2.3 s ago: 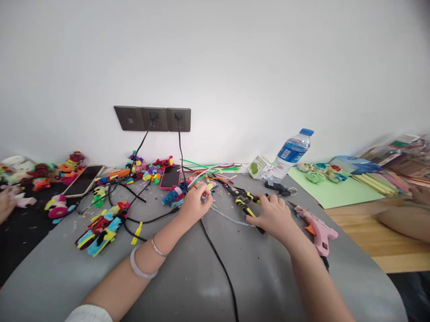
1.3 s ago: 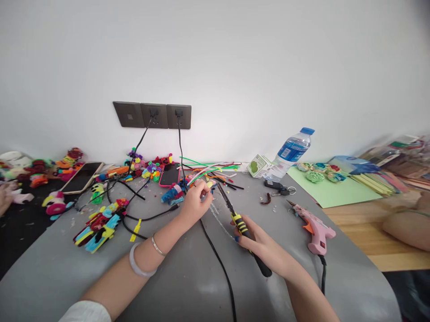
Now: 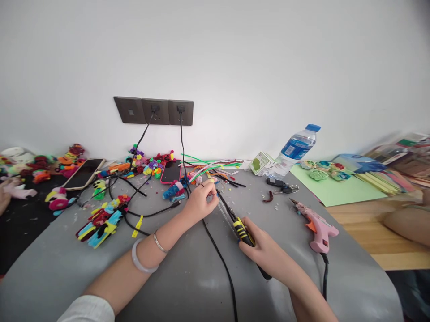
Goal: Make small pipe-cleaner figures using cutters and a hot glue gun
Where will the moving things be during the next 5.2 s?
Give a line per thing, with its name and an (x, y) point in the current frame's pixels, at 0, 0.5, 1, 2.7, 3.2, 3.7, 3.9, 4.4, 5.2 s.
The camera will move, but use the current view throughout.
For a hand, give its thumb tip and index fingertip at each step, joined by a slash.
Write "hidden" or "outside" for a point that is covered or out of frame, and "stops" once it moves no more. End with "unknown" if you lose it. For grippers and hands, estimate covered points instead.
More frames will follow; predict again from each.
black and yellow cutters: (241, 230) (251, 221) (267, 194) (271, 221) stops
pink hot glue gun: (318, 225) (318, 225) (318, 225) (318, 225) (318, 225) (329, 228) (359, 225) (324, 211) (258, 206)
purple, yellow and pink pipe-cleaner figure: (212, 182) (212, 182) (212, 182) (210, 184) (210, 185) (214, 179) (215, 177) (211, 181) (221, 184)
silver pipe cleaner: (230, 224) (234, 228) (247, 225) (229, 216) stops
left hand: (214, 195)/(213, 199) (212, 195)/(213, 197) (218, 208)/(222, 211) (207, 191)/(208, 183) (201, 190)/(203, 184) (204, 186)/(206, 180) (210, 186)/(208, 181) (209, 189)/(203, 185) (219, 194)/(218, 185)
right hand: (242, 241)/(243, 237) (247, 230)/(244, 222) (264, 207)/(263, 188) (243, 204)/(237, 204) unknown

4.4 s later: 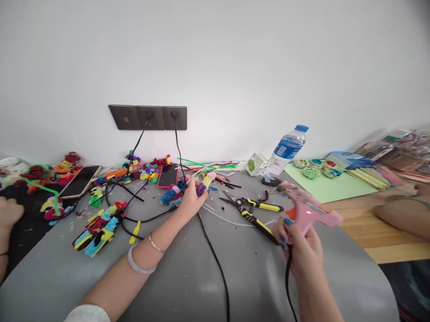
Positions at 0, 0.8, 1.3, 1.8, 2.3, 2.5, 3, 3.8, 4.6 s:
pink hot glue gun: (306, 208) (248, 207) (243, 207) (242, 207) (242, 207) (244, 207) (246, 207) stops
purple, yellow and pink pipe-cleaner figure: (206, 183) (216, 187) stops
left hand: (205, 192)/(200, 188) (215, 196)/(214, 188) (218, 199)/(218, 192) stops
right hand: (283, 218)/(288, 232) (248, 217)/(234, 222) (241, 220)/(230, 219) (238, 220)/(231, 221) (238, 219)/(232, 225) (240, 219)/(231, 218) (242, 218)/(231, 218) (242, 217)/(234, 221) (243, 219)/(231, 216)

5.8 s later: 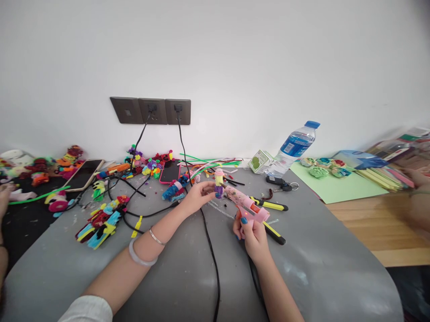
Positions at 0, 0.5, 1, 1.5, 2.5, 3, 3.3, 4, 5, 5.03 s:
pink hot glue gun: (247, 206) (247, 205) (328, 216) (325, 225) (313, 216) stops
purple, yellow and pink pipe-cleaner figure: (219, 183) (218, 182) (211, 176) (201, 170) (210, 172) (212, 174) (214, 175) (215, 176) stops
left hand: (220, 194)/(221, 187) (219, 194)/(220, 186) (214, 186)/(213, 178) (204, 177)/(200, 168) (211, 182)/(210, 176) (213, 184)/(212, 179) (214, 185)/(213, 179) (215, 184)/(217, 182) stops
right hand: (242, 217)/(236, 221) (241, 216)/(234, 221) (303, 222)/(304, 235) (323, 220)/(313, 226) (272, 206)/(269, 211) (229, 206)/(228, 208) (229, 200)/(228, 203) (227, 170)/(227, 172) stops

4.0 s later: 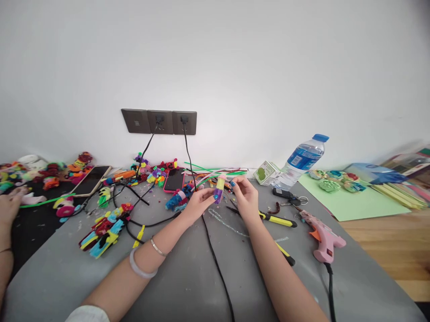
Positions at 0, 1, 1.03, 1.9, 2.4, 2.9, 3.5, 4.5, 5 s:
right hand: (232, 182)/(232, 184) (230, 185)/(230, 187) (230, 185)/(231, 187) (229, 183)/(233, 188) (241, 180)/(242, 181) (225, 188)/(219, 188) (228, 186)/(225, 187) (227, 181)/(228, 183) (229, 180)/(231, 179)

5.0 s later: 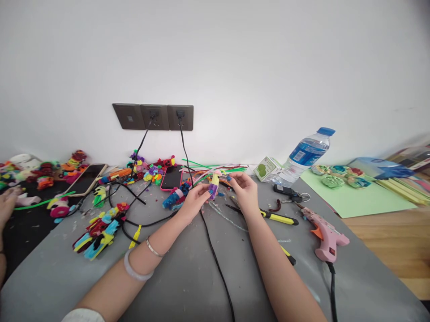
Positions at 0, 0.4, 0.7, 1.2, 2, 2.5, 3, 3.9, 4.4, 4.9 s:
left hand: (214, 190)/(216, 188) (217, 194)/(216, 189) stops

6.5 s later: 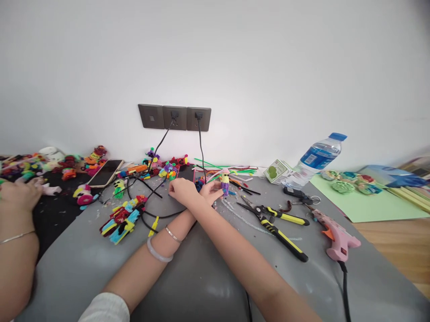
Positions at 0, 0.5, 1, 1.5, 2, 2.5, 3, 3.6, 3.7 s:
right hand: (171, 192)/(170, 193) (171, 193)/(167, 195) (221, 190)/(220, 190) (237, 173)/(237, 174) (233, 176)/(232, 177) (231, 178)/(230, 179) (234, 175)/(238, 179) (232, 178)/(239, 182) (231, 179)/(238, 183)

